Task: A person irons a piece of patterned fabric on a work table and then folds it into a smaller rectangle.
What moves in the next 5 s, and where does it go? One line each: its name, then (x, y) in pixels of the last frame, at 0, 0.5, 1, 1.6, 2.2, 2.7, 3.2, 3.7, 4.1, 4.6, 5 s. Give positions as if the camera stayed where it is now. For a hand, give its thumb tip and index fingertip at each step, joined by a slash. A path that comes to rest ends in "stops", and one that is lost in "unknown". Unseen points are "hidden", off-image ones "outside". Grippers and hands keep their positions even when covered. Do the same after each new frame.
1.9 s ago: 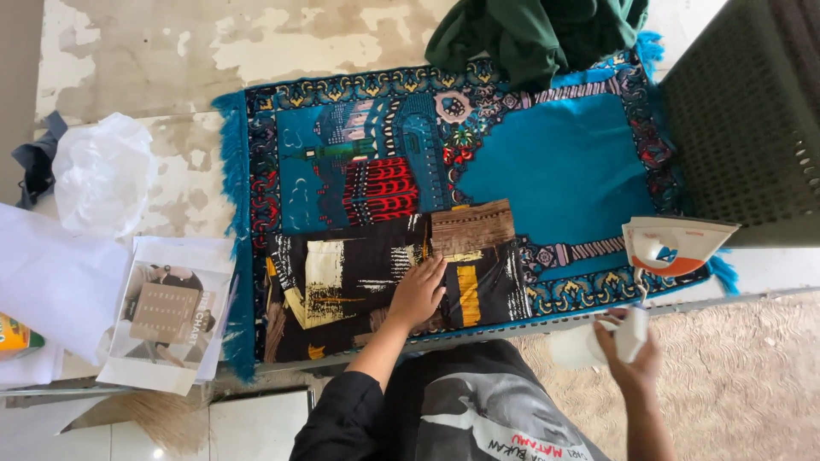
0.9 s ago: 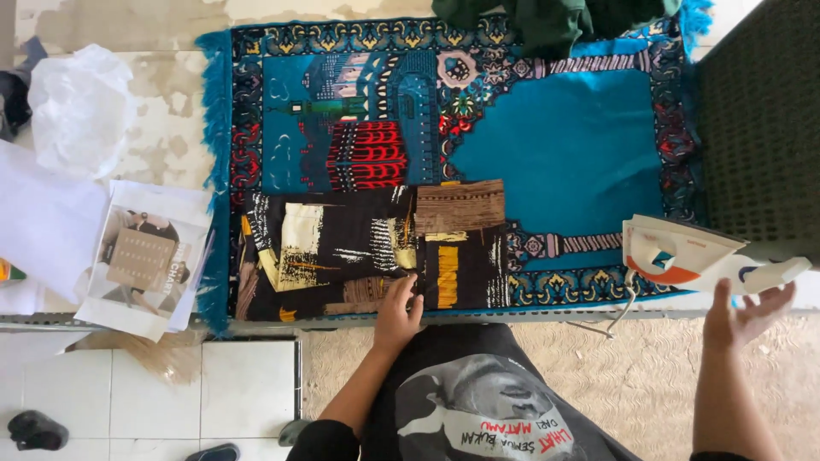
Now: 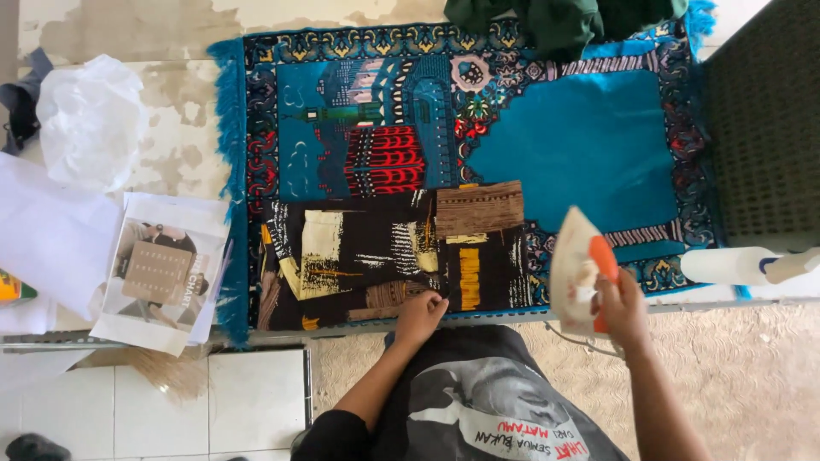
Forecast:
white and orange iron: (580, 271) (502, 274) (481, 283) (514, 287) (488, 290) (513, 290) (476, 297) (481, 294) (497, 290) (468, 292) (461, 290)
left hand: (447, 301)/(441, 303) (446, 297)/(442, 302) (448, 250)/(446, 246) (452, 244)/(448, 243) (447, 245)/(447, 237) (446, 247)/(446, 238) (441, 241)/(448, 239) (447, 242)/(445, 238) (445, 242)/(445, 238) (429, 244)/(434, 236) (423, 270)/(425, 256)
right hand: (598, 281)/(596, 288) (504, 270)/(512, 279) (478, 280)/(494, 285) (512, 281)/(527, 289) (483, 290)/(499, 294) (509, 286)/(525, 291) (471, 300)/(487, 304) (478, 289)/(496, 302) (493, 283)/(506, 297) (464, 286)/(478, 296) (456, 286)/(472, 296)

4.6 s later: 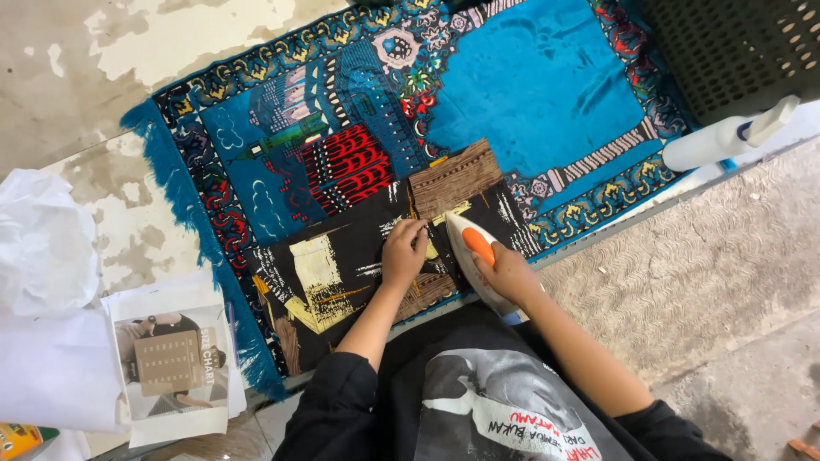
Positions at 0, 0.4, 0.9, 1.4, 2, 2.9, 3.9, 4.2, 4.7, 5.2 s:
white and orange iron: (478, 260) (471, 261) (468, 252) (486, 239) (487, 242) (539, 245) (643, 172) (648, 179) stops
left hand: (423, 228)/(426, 219) (428, 256)/(424, 242) (434, 273)/(429, 256) (450, 291)/(442, 258) (456, 297)/(455, 259) (461, 290)/(455, 254) (469, 280)/(457, 252) (479, 280)/(462, 253) (446, 292)/(428, 269) (424, 296)/(408, 278)
right hand: (472, 256)/(489, 260) (465, 259)/(483, 262) (463, 255)/(482, 258) (480, 235)/(502, 242) (481, 239)/(500, 245) (537, 236)/(553, 244) (633, 186)/(654, 171) (607, 223)/(644, 220) (537, 231)/(562, 216) (503, 188)/(515, 183)

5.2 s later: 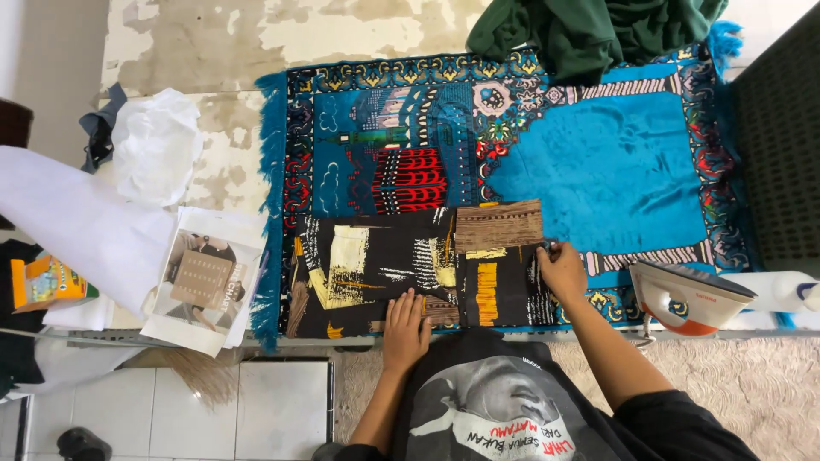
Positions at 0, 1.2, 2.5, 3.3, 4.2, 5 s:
white and orange iron: (687, 297) (541, 217) (547, 217) (527, 202) (511, 225) (588, 196)
left hand: (430, 316)/(422, 294) (466, 209)/(465, 208) (461, 256)/(457, 260) (456, 259)/(455, 259) stops
right hand: (540, 251)/(554, 251) (547, 227)/(548, 219) (556, 228)/(552, 217) (535, 207)/(539, 193) (524, 229)/(518, 218) (602, 204)/(612, 204)

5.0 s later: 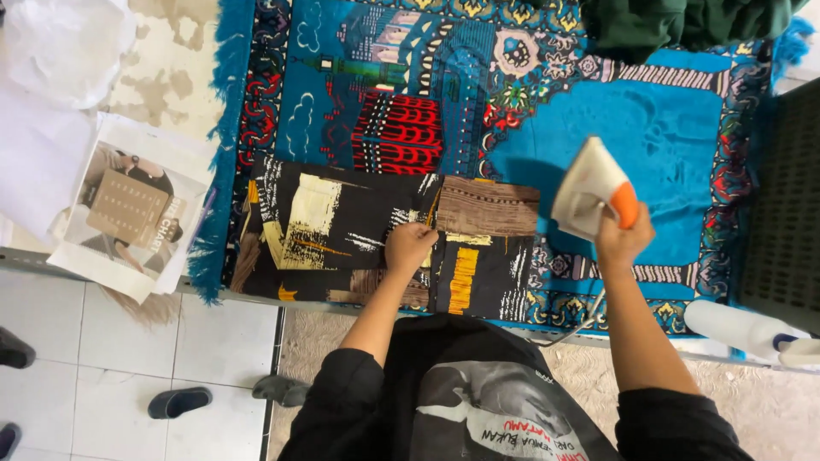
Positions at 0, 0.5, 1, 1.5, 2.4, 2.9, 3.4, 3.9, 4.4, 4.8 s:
white and orange iron: (596, 195) (667, 263) stops
black patterned fabric: (388, 241) (388, 241) (388, 241) (388, 241) (388, 241) (388, 241) (404, 241) (444, 250) (405, 243) (409, 244)
left hand: (440, 234)/(430, 233) (435, 242)/(437, 236) (462, 244)/(463, 219) (469, 245)/(464, 236) (462, 229)/(461, 207) (485, 260)/(474, 224) (501, 271)/(491, 231) (536, 271)/(533, 243) (427, 225)/(455, 229) (437, 245)/(453, 232)
right hand: (607, 206)/(618, 208) (659, 267)/(678, 267) (561, 289)/(573, 285) (516, 250)/(517, 235) (529, 252)/(539, 242) (514, 237)/(522, 238) (545, 244)/(545, 239) (566, 269)/(568, 266) (426, 265)/(442, 249) (447, 297)/(451, 274)

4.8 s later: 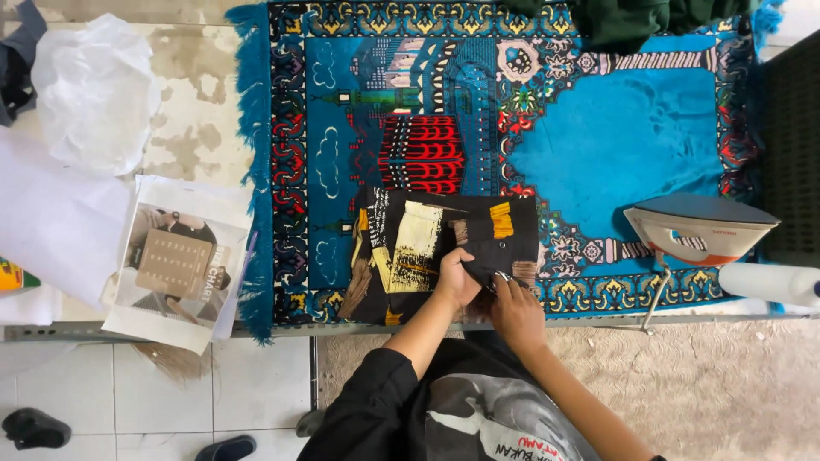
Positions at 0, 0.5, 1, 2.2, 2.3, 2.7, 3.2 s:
black patterned fabric: (446, 256) (438, 255) (427, 247) (429, 253) (429, 251) (451, 257) (454, 257)
left hand: (478, 253)/(490, 238) (436, 257)/(450, 247) (386, 242)/(396, 232) (375, 264)/(351, 254) (372, 264)/(360, 255) (402, 295)/(377, 283) (413, 330)/(374, 313)
right hand: (494, 301)/(495, 278) (435, 315)/(427, 294) (376, 308)/(373, 285) (474, 277)/(489, 276) (476, 274)/(485, 273) (515, 274)/(527, 263) (515, 303)/(514, 301)

